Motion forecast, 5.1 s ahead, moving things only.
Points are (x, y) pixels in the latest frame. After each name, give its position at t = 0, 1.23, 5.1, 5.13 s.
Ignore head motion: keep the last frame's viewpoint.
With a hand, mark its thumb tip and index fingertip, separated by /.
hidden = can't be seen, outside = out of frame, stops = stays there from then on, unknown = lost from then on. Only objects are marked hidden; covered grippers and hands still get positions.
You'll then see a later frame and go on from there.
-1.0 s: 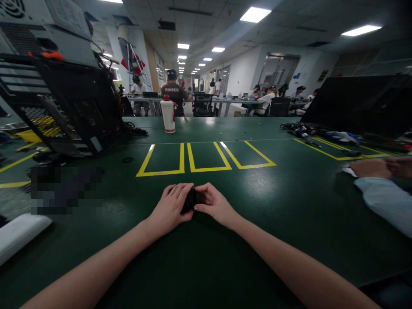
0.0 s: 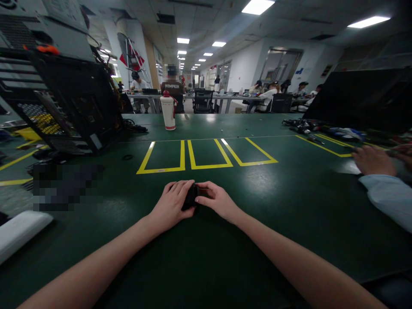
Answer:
right hand: (197, 202)/(196, 187) (201, 205)/(199, 185) (256, 231)/(249, 218) (250, 228)/(242, 217)

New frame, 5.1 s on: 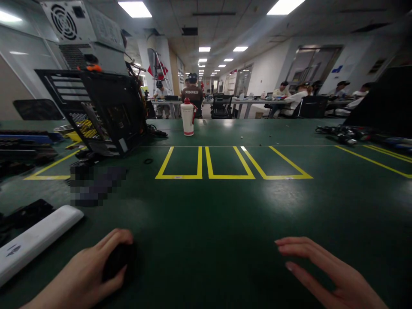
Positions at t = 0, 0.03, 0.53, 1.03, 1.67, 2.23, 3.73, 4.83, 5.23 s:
small black device: hidden hidden (211, 188) (211, 203) stops
right hand: (290, 271)/(280, 251) (282, 265)/(271, 247) (213, 185)/(212, 182) (214, 206)/(213, 191) (218, 199)/(216, 189) (218, 207)/(217, 195) (217, 200)/(214, 192) stops

